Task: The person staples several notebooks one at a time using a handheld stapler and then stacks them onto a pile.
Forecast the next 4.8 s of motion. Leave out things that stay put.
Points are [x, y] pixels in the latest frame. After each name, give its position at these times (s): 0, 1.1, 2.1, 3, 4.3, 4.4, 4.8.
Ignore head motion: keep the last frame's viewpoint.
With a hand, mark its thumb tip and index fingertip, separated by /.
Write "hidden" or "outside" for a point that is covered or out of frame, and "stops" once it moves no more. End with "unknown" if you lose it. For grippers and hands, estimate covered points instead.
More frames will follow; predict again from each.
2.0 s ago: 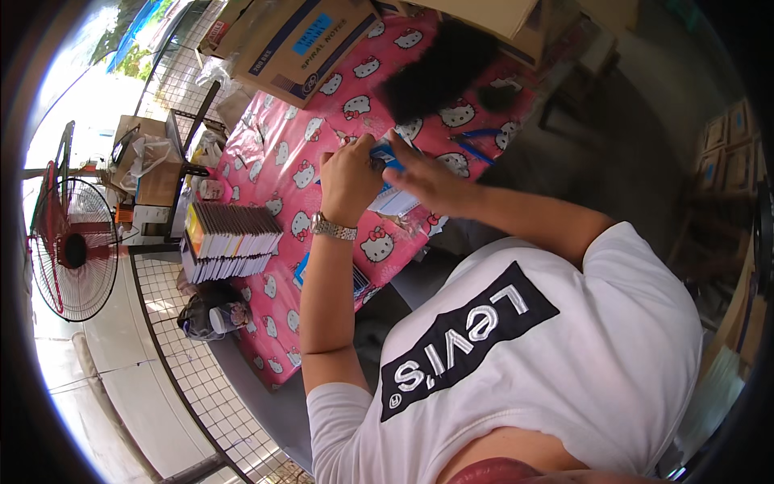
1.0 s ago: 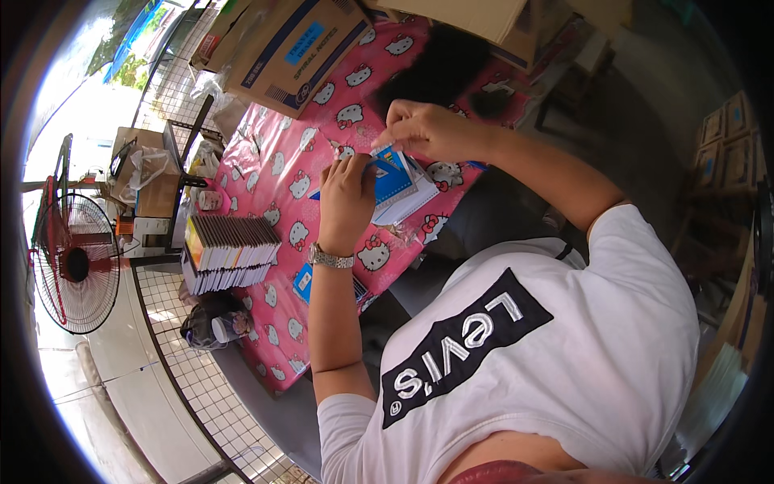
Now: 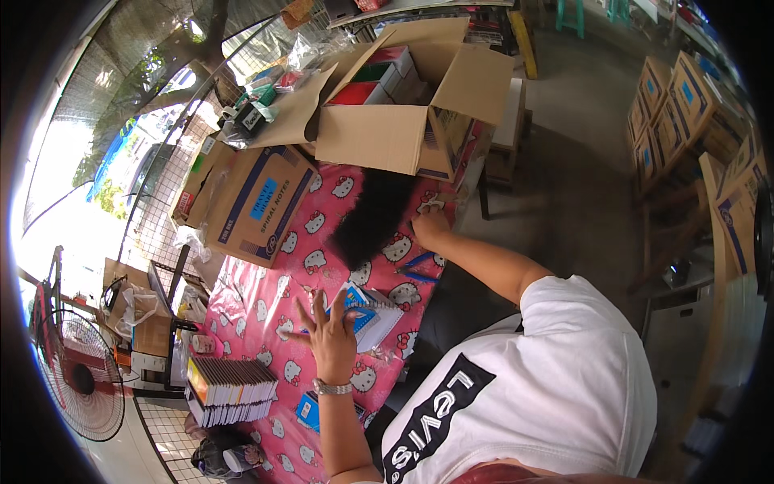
blue spiral notebook: [348, 305] [336, 313] [327, 302] [333, 319] [326, 306] [326, 306] [328, 300]
blue-handled pliers: [412, 269] [412, 269] [412, 269] [412, 269] [372, 280] [351, 310] [326, 342]
small dark green pad: [424, 213] [333, 299] [394, 222] hidden [409, 230] stops
black spiral coil: [373, 307] [343, 306] [319, 293] hidden [315, 296] stops
left hand: [347, 310]/[342, 300] [337, 318]/[322, 312] [312, 321]/[306, 314] [320, 325]/[300, 319] [314, 320]/[306, 319] [314, 321]/[306, 320] [319, 328]/[312, 319]
right hand: [414, 235]/[421, 217] [346, 299]/[334, 297] [387, 230]/[389, 214] [322, 313]/[316, 305] [389, 293]/[374, 264] [376, 319]/[353, 292] [355, 341]/[329, 320]

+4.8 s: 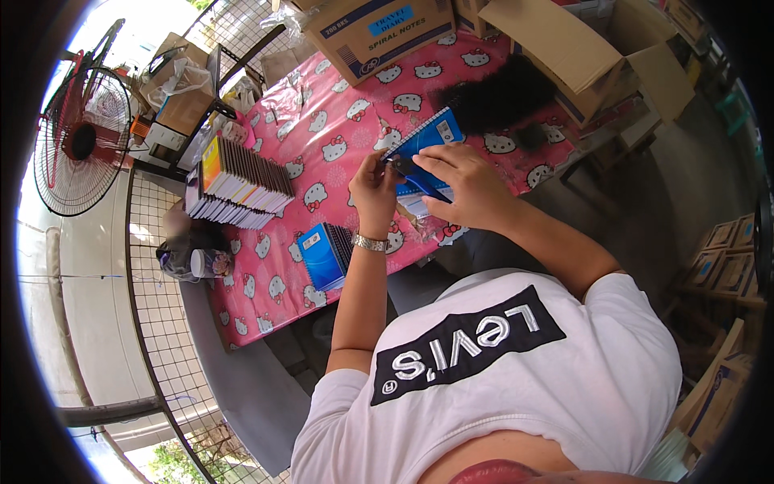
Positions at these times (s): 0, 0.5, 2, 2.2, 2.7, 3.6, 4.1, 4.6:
blue spiral notebook: [426, 140] [320, 191] [305, 243] stops
blue spiral notebook: [417, 185] [417, 185] [428, 157] stops
blue-handled pliers: [416, 178] [470, 140] [526, 177] stops
black spiral coil: [416, 131] [321, 188] hidden hidden hidden hidden hidden hidden
black spiral coil: hidden hidden hidden [500, 91] [456, 172] [452, 172] [456, 167] [455, 174]
left hand: [391, 163]/[390, 150] [298, 207]/[297, 191] [431, 187]/[441, 167] [433, 182]/[440, 165] [431, 179]/[433, 163] [428, 167]/[430, 150] stops
right hand: [432, 198]/[422, 159] [478, 163]/[475, 130] [500, 91]/[491, 85] [503, 83]/[495, 78] [477, 182]/[463, 169] [459, 183]/[454, 167] [461, 177]/[457, 165] [464, 169]/[459, 157]

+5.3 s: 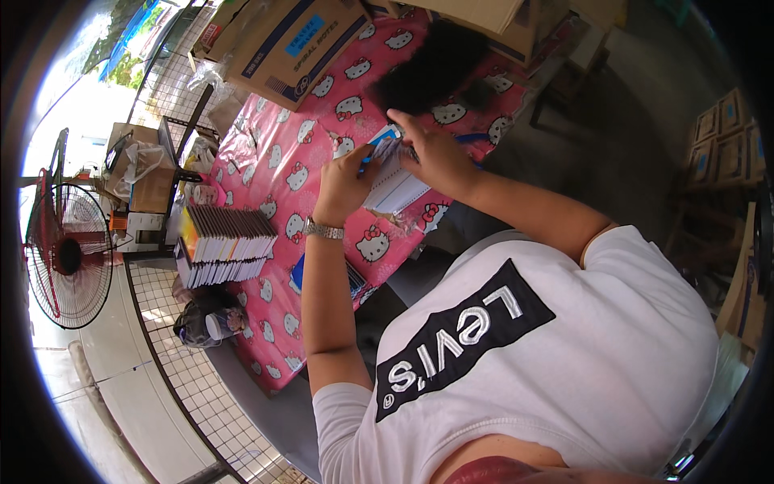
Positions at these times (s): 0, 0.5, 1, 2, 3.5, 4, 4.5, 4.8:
small dark green pad: [476, 94] [476, 94] [476, 94] [476, 94] [467, 103] [386, 135] [373, 120] [358, 135]
black spiral coil: hidden hidden hidden hidden [403, 146] [397, 147] [397, 146] [370, 147]
left hand: [377, 161]/[371, 150] [376, 160]/[369, 150] [375, 162]/[369, 153] [365, 150]/[362, 135] [375, 154]/[365, 141] [383, 159]/[369, 146] [367, 165]/[352, 149] [354, 167]/[342, 153]
right hand: [405, 160]/[395, 113] [412, 165]/[365, 113] [415, 160]/[372, 109] [376, 160]/[379, 129] [467, 112]/[469, 92] [412, 141]/[393, 131] [385, 130]/[361, 132] [377, 136]/[362, 134]

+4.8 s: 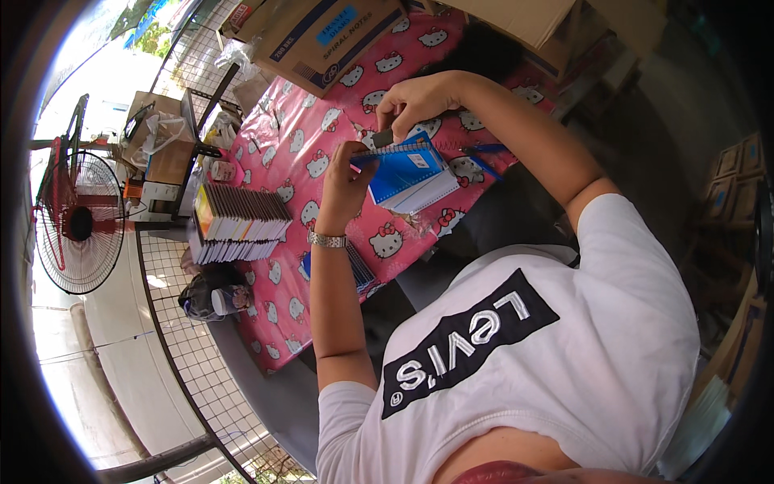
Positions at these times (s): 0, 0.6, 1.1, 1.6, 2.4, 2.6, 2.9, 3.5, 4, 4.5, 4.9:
blue spiral notebook: [399, 166] [369, 157] [362, 164] [357, 161] [322, 278] [318, 277] [319, 266] stops
blue spiral notebook: [407, 170] [407, 170] [407, 170] [407, 170] [407, 170] [407, 170] [401, 157] [410, 152] [412, 152] [412, 152] [405, 141]
blue-handled pliers: [481, 156] [481, 156] [457, 135] [396, 205] [468, 167] stops
small dark green pad: [383, 138] [485, 131] [490, 126] [494, 120] stops
black spiral coil: [394, 149] [372, 135] [373, 138] [372, 141] hidden hidden hidden hidden hidden hidden hidden
left hand: [376, 167]/[365, 152] [354, 168]/[351, 160] [361, 170]/[358, 166] [358, 180]/[353, 169] [326, 303]/[314, 300] [321, 290]/[306, 286] [421, 183]/[415, 162] [419, 178]/[418, 166] [423, 180]/[420, 163] [414, 174]/[414, 160] [395, 155]/[393, 134]
right hand: [403, 140]/[387, 135] [482, 147]/[483, 119] [450, 147]/[447, 118] [389, 199]/[377, 188] [456, 100]/[450, 90] [447, 88]/[441, 79] [422, 76]/[418, 67] [455, 151]/[445, 153] [454, 167]/[440, 166] [453, 168]/[439, 164] [409, 139]/[402, 123]

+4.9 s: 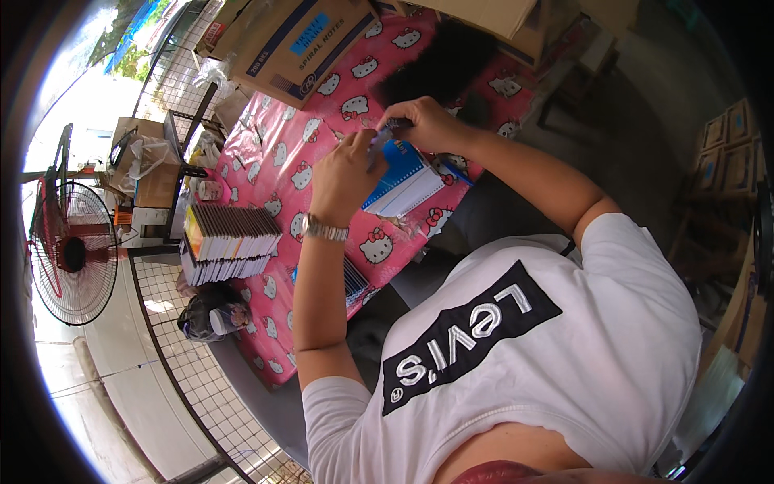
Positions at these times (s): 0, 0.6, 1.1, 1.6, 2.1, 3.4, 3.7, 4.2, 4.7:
blue spiral notebook: [382, 143] [385, 159] [385, 157] [390, 160] [392, 158] [381, 157] [384, 158] [379, 165] [360, 139]
small dark green pad: [475, 111] [475, 111] [475, 111] [475, 111] [475, 111] [384, 135] [372, 130] [366, 114] [479, 112]
black spiral coil: hidden hidden hidden hidden hidden [395, 151] [392, 149] [368, 152] [358, 134]
left hand: [375, 158]/[371, 138] [374, 163]/[369, 150] [377, 161]/[376, 142] [388, 158]/[383, 148] [391, 160]/[386, 143] [384, 162]/[368, 150] [378, 165]/[362, 153] [351, 170]/[344, 161] [347, 168]/[341, 162]
right hand: [388, 140]/[379, 125] [405, 165]/[400, 123] [402, 138]/[391, 122] [411, 146]/[396, 142] [410, 149]/[403, 139] [396, 134]/[380, 138] [391, 136]/[378, 138] [381, 123]/[382, 116] [454, 170]/[452, 142]

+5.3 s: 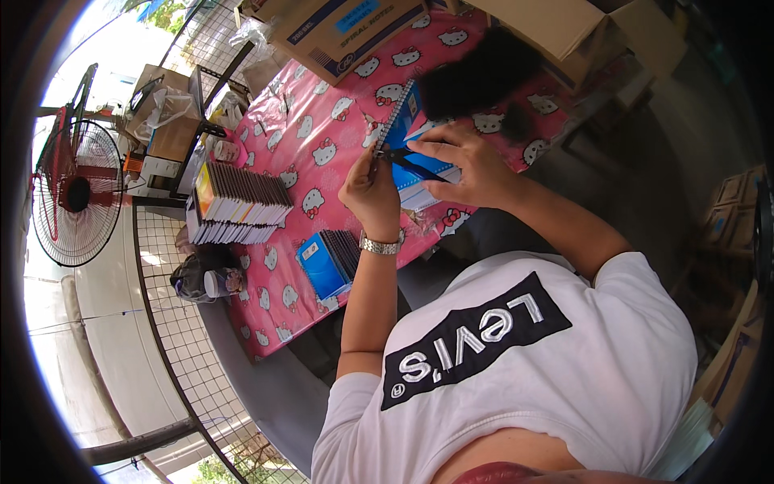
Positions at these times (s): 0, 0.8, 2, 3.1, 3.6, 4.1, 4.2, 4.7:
blue spiral notebook: [402, 126] [327, 259] [336, 249] stops
blue spiral notebook: [418, 171] [418, 171] [434, 142] [425, 155] [433, 145] [444, 149] [435, 148] [438, 147]
blue-handled pliers: [411, 163] [494, 161] [494, 161] [494, 161] [494, 161] [494, 161] [494, 161] hidden
left hand: [377, 156]/[372, 142] [315, 244]/[302, 228] [426, 176]/[414, 155] [428, 180]/[413, 162] [418, 164]/[412, 149] [421, 152]/[421, 137] [420, 155]/[421, 140] [422, 158]/[420, 144]
right hand: [431, 185]/[416, 146] [472, 79]/[480, 69] [475, 76]/[473, 63] [425, 138]/[420, 132] [421, 126]/[418, 114] [438, 168]/[435, 137] [437, 161]/[429, 136] [446, 145]/[436, 138]

